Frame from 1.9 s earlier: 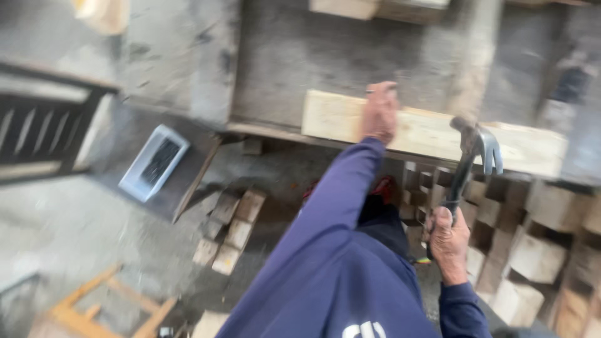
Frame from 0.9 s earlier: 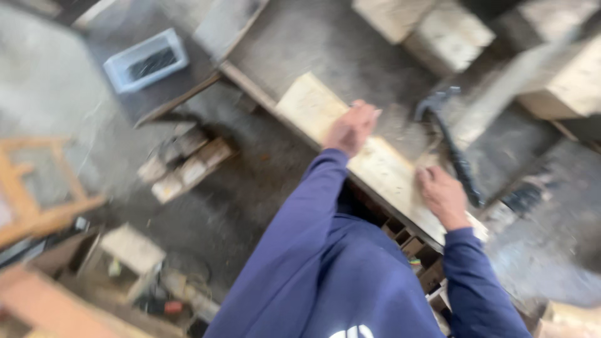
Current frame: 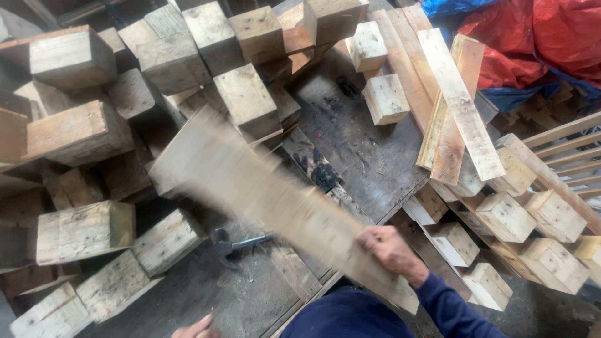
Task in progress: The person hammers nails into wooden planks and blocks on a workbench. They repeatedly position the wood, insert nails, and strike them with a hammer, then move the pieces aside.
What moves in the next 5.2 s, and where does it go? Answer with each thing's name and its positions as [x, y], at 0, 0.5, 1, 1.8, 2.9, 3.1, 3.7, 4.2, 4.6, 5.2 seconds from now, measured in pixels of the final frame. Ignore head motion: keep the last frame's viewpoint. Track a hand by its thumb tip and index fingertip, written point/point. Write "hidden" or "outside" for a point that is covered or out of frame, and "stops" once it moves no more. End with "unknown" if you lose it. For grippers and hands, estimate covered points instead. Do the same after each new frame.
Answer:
claw hammer with black handle: [248, 243] [248, 243] [248, 243] [248, 243] [270, 194] [276, 198] stops
pale plank with blocks nailed on: [282, 207] [429, 74] [410, 41] hidden hidden hidden [379, 98] stops
speckled wooden block: [113, 284] [113, 284] [113, 284] [113, 284] [129, 269] [127, 269] [203, 325] [264, 299] stops
grey-white wooden block: [167, 241] [167, 241] [167, 241] [167, 241] [167, 241] [167, 241] [239, 284] [321, 236] [328, 240] [330, 246]
pale wooden block with orange streak: [52, 316] [52, 316] [52, 316] [52, 316] [52, 316] [52, 316] [52, 316] [52, 316] [52, 316] [61, 296]
left hand: [204, 303]/[205, 299] [293, 252]/[291, 248] [273, 228]/[270, 224] [255, 226]/[266, 223] [144, 291]/[106, 268] [145, 289]/[102, 256] outside/[184, 309] [277, 316]/[249, 284] [279, 308]/[236, 277] [61, 319]/[33, 279]
right hand: [359, 237]/[356, 246] [436, 87]/[436, 99] [416, 25]/[418, 37] [339, 103]/[336, 103] [261, 201]/[255, 187] [201, 244]/[173, 211] [269, 294]/[234, 259] [348, 247]/[314, 217] [348, 256]/[314, 225] [251, 300]/[247, 282]

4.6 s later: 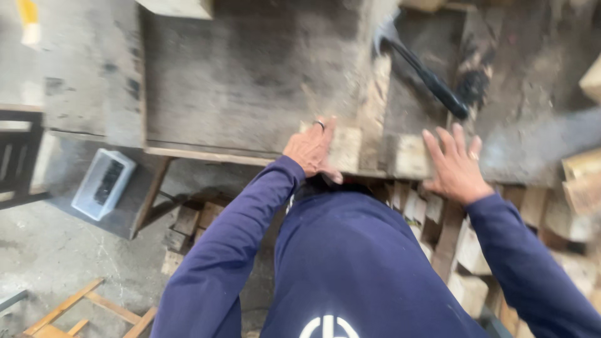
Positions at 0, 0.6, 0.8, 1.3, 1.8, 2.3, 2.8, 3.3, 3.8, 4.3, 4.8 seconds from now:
pale plank with reddish stains: hidden hidden hidden hidden hidden outside outside outside [488, 96] [314, 163] [322, 161]
pale wooden block with orange streak: [177, 8] outside outside [240, 140] [232, 142] [238, 141] stops
left hand: [332, 167]/[323, 110] [171, 8]/outside [177, 16]/outside [231, 141]/[234, 109] [268, 175]/[238, 117] [388, 196]/[392, 207] [459, 190]/[448, 187] [455, 187]/[449, 184] [449, 146]/[440, 156] [305, 177]/[309, 193] [403, 189]/[400, 137]
right hand: [419, 186]/[424, 133] [317, 140]/[324, 124] [318, 144]/[325, 128] [316, 139]/[324, 121] [364, 220]/[369, 209] [390, 219]/[388, 211] [532, 235]/[545, 232] outside [477, 241]/[515, 226] [413, 195]/[402, 162] [425, 198]/[449, 157]

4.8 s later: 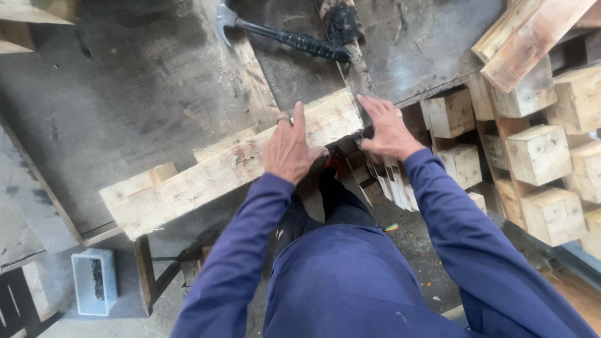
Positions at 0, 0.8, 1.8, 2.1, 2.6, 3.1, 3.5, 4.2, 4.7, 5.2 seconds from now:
claw hammer with black handle: [282, 38] [282, 38] [282, 38] [277, 31] [284, 29] [391, 191] [353, 223] [356, 187] [381, 189] [381, 183]
handful of dark nails: hidden hidden [278, 155] [286, 158] [271, 175] [268, 169] [289, 174] [331, 121] [344, 123] [347, 125]
left hand: [324, 150]/[293, 103] [324, 153]/[311, 107] [263, 144]/[270, 132] [262, 149]/[271, 142] [249, 162]/[264, 167] [266, 147]/[273, 148] [297, 152]/[297, 154] [345, 123]/[342, 119] [358, 130]/[355, 125] [361, 132]/[358, 127]
right hand: [361, 145]/[360, 94] [351, 149]/[341, 93] [373, 98]/[356, 75] [327, 51]/[326, 28] [332, 61]/[334, 52] [351, 223]/[355, 224] [313, 250]/[315, 251] [343, 227]/[342, 232] [360, 230]/[356, 230] [361, 228]/[356, 229]

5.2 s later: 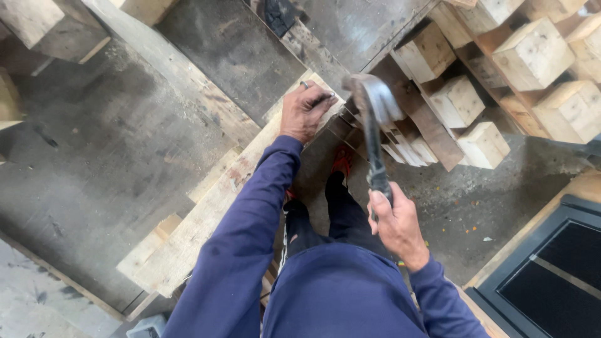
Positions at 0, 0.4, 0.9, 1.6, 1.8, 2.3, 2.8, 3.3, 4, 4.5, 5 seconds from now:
claw hammer with black handle: [373, 141] [383, 150] [370, 196] [360, 199] [348, 176] [283, 135] [331, 151] [400, 132] [402, 122] [358, 144] [347, 150]
handful of dark nails: [319, 100] [318, 95] hidden hidden hidden hidden hidden hidden hidden hidden [239, 136]
left hand: [336, 100]/[331, 97] [333, 98]/[330, 88] [304, 156]/[265, 106] [296, 156]/[265, 111] [299, 153]/[264, 112] [304, 148]/[269, 114] [304, 140]/[265, 109] [239, 133]/[240, 118] [241, 129]/[239, 117] [240, 121]/[234, 115] [219, 121]/[225, 122]
right hand: [373, 194]/[370, 197] [385, 195]/[378, 201] [364, 230]/[356, 235] [347, 236]/[345, 240] [348, 216]/[347, 219] [318, 138]/[329, 151] [343, 192]/[343, 189] [401, 177]/[392, 157] [411, 174]/[404, 170] [372, 167]/[374, 181] [355, 169]/[356, 178]

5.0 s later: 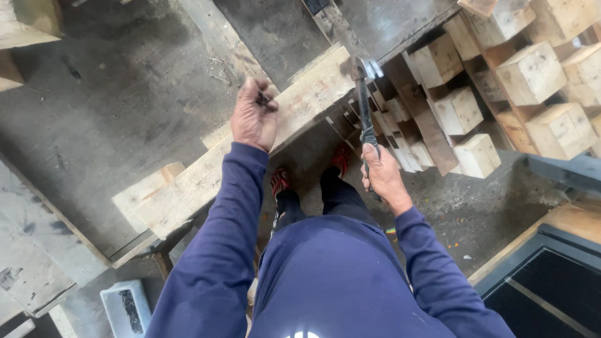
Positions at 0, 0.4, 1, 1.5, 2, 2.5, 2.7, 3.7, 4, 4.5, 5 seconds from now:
claw hammer with black handle: [365, 117] [368, 119] [358, 114] [506, 103] [543, 156] hidden hidden [241, 40] [244, 45] stops
pale plank with reddish stains: [246, 144] [246, 144] [246, 144] [246, 142] [246, 143] [247, 144] [247, 144] [268, 118] [259, 125] [264, 125] [270, 114]
speckled wooden block: [216, 136] [216, 136] [216, 136] [216, 136] [216, 136] [216, 136] [216, 136] [216, 136] [216, 136] [234, 107] [184, 95]
handful of dark nails: [262, 100] [260, 95] [258, 88] [256, 82] [256, 74] [256, 72] [256, 72] hidden hidden hidden hidden
left hand: [247, 81]/[252, 84] [287, 86]/[291, 86] [308, 84]/[307, 77] [260, 69]/[251, 56] [260, 70]/[251, 62] [259, 69]/[253, 62] [258, 69]/[253, 62] [130, 150]/[123, 145] [128, 191]/[104, 202] [204, 194]/[165, 160] [196, 182]/[170, 155]
right hand: [365, 146]/[363, 158] [365, 161]/[363, 168] [362, 160]/[362, 166] [410, 166]/[404, 148] outside/[557, 132] outside/[558, 131] [545, 145]/[495, 130] [281, 58]/[286, 40] [270, 80]/[267, 78] [275, 138]/[276, 130] [209, 132]/[219, 111]

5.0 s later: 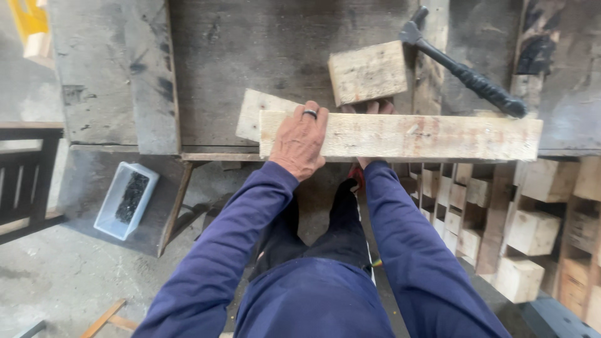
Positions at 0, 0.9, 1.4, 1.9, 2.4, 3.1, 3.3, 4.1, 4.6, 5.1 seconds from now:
pale plank with reddish stains: [399, 136] [398, 129] [391, 125] [399, 130] [398, 131] [402, 137] [390, 138] [403, 130] [401, 129] [395, 128]
speckled wooden block: [368, 73] [362, 84] stops
pale wooden block with orange streak: [266, 115] [298, 144] [299, 128] [299, 110] [299, 112] [297, 117] [295, 118] [293, 111] stops
left hand: [316, 152]/[321, 114] [266, 156]/[264, 102] [270, 160]/[260, 101] [272, 157]/[262, 108] [264, 146]/[259, 108] [262, 152]/[256, 115] [264, 158]/[256, 116] [265, 142]/[260, 130] stops
right hand: [345, 115]/[367, 104] [319, 157]/[303, 142] [312, 153]/[306, 130] [322, 149]/[308, 137] [317, 150]/[302, 138] [308, 152]/[308, 140] [311, 144]/[307, 130] [425, 157]/[408, 153] [431, 151]/[418, 152] [320, 161]/[342, 154]

